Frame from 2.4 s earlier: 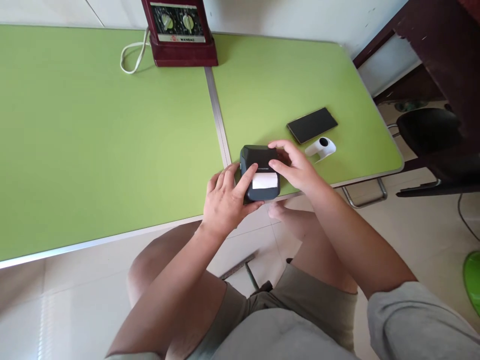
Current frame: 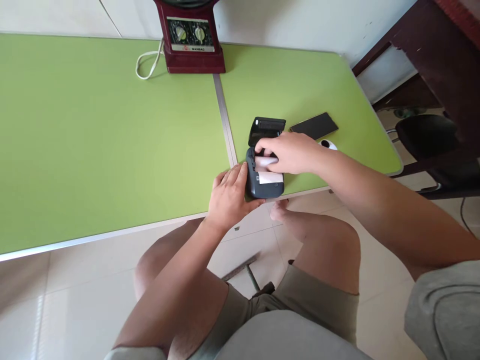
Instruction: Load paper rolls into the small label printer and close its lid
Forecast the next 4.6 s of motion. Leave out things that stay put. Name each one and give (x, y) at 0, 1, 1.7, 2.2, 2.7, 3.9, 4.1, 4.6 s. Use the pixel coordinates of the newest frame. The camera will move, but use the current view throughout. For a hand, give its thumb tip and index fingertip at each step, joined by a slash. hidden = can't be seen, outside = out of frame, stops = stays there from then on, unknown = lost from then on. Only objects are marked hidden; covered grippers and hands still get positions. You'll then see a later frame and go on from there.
white paper roll with narrow core: (266, 164) (297, 151) stops
white paper roll with wide black core: (329, 145) (329, 145) (310, 152) (265, 157) (266, 169) (269, 176) stops
left hand: (261, 199)/(249, 162) (262, 199)/(248, 162) (261, 200)/(248, 162) (262, 200)/(247, 162) (262, 197)/(261, 174) (264, 197)/(249, 161) stops
right hand: (267, 167)/(259, 157) (303, 155)/(311, 135) (297, 161)/(307, 141) (266, 158)/(268, 162) (281, 143)/(285, 120) (277, 158)/(287, 177) (275, 161)/(283, 176) (277, 158)/(288, 152)

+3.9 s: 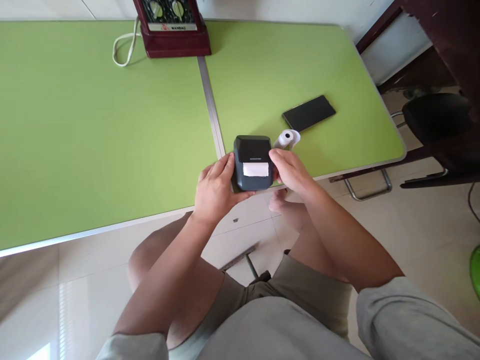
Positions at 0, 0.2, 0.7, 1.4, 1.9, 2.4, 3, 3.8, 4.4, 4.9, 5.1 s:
white paper roll with narrow core: (286, 139) (286, 139) (286, 139) (286, 139) (286, 139) (286, 139) (287, 141) (256, 144) (253, 159) (254, 162) (256, 171)
white paper roll with wide black core: (256, 169) (256, 169) (256, 169) (253, 154) (334, 136) (322, 133) stops
left hand: (254, 190)/(237, 152) (255, 190)/(238, 154) (254, 192)/(236, 153) (252, 192)/(233, 154) (253, 191)/(232, 154) (254, 190)/(233, 153) (252, 191)/(235, 153) (252, 193)/(235, 154) (251, 192)/(246, 158) (252, 190)/(252, 163) (253, 190)/(251, 164)
right hand: (264, 148)/(277, 168) (261, 151)/(272, 168) (263, 148)/(275, 141) (261, 157)/(248, 145) (313, 139)/(323, 139) (302, 142)/(312, 120) (281, 149)/(276, 133) (258, 149)/(250, 143) (259, 165)/(256, 174) (277, 129)/(278, 106) (276, 141)/(275, 127)

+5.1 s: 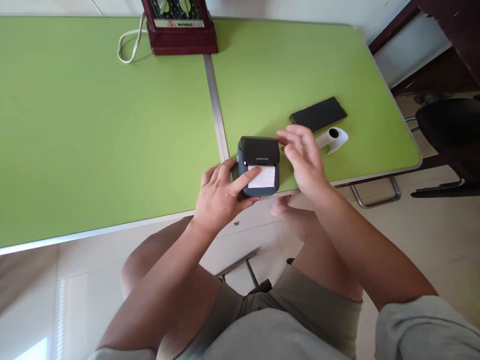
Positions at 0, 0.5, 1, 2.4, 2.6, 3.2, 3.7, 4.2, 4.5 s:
white paper roll with narrow core: (262, 176) (262, 175) (262, 175) (262, 175) (262, 175) (265, 155) (302, 156) (298, 148) (298, 148)
left hand: (257, 196)/(257, 168) (255, 196)/(247, 155) (257, 196)/(237, 152) (262, 194)/(240, 157) (261, 195)/(239, 157) (260, 199)/(241, 157) (261, 195)/(239, 156) stops
right hand: (285, 145)/(284, 130) (268, 156)/(258, 144) (273, 150)/(267, 132) (276, 138)/(275, 126) (267, 146)/(264, 143) (269, 159)/(265, 144) (283, 155)/(293, 154) (305, 149)/(312, 132) (317, 145)/(333, 119)

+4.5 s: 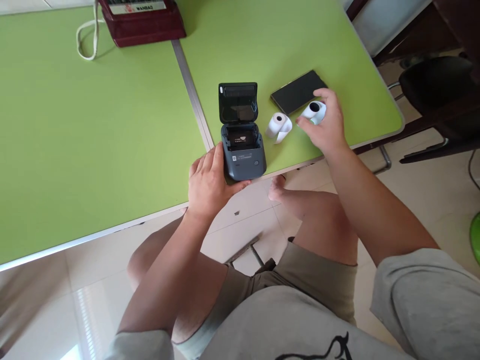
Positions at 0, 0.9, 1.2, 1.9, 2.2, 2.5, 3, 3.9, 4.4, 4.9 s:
white paper roll with wide black core: (313, 112) (244, 135) (238, 144) (245, 149) (248, 157) (248, 157) (248, 157) (248, 157) (248, 157) (244, 144)
left hand: (252, 179)/(222, 143) (253, 179)/(224, 144) (250, 182)/(236, 145) (248, 182)/(241, 154) (248, 182)/(239, 146) (248, 182)/(238, 147) (253, 181)/(225, 136) (246, 178)/(223, 143) stops
right hand: (301, 123)/(313, 94) (245, 135)/(242, 131) (249, 148)/(249, 154) (267, 123)/(264, 112) (251, 134)/(271, 158) (246, 138)/(268, 157) (250, 131)/(268, 159) (252, 134)/(266, 159) (252, 152)/(271, 154) (247, 133)/(247, 134)

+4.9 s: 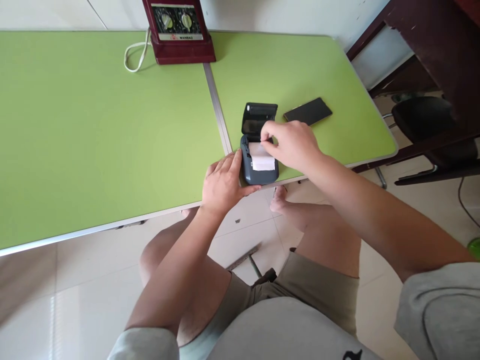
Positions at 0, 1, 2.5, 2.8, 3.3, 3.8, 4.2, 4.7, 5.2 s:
white paper roll with narrow core: (293, 136) (293, 136) (296, 135) (282, 137) (261, 144) (261, 158) (263, 159) (259, 160) (259, 160)
white paper roll with wide black core: (261, 152) (330, 127) (327, 130) stops
left hand: (259, 185)/(240, 150) (259, 182)/(242, 149) (259, 186)/(242, 149) (260, 188)/(242, 149) (260, 185)/(241, 150) (261, 187)/(257, 158) (259, 186)/(256, 160) (256, 185)/(252, 153) (263, 183)/(238, 147)
right hand: (264, 143)/(264, 143) (334, 124)/(329, 122) (289, 142)/(301, 121) (280, 147)/(280, 126) (266, 148)/(261, 146) (271, 162)/(269, 160) (290, 124)/(284, 115) (265, 151)/(262, 132) (275, 139)/(270, 138)

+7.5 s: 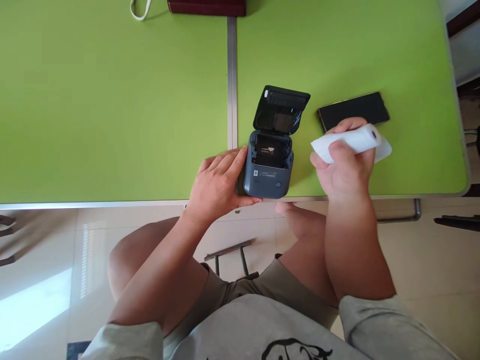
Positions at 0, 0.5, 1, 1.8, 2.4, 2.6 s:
white paper roll with narrow core: (349, 143) (319, 147) (319, 146) (319, 146) (319, 146) hidden
white paper roll with wide black core: (383, 149) (383, 149) (383, 149) (378, 132) (275, 146) (278, 148)
right hand: (328, 140)/(332, 133) (301, 151)/(310, 132) (326, 150)/(338, 121) (343, 151)/(368, 126) (279, 150)/(269, 145) (278, 152)/(269, 147)

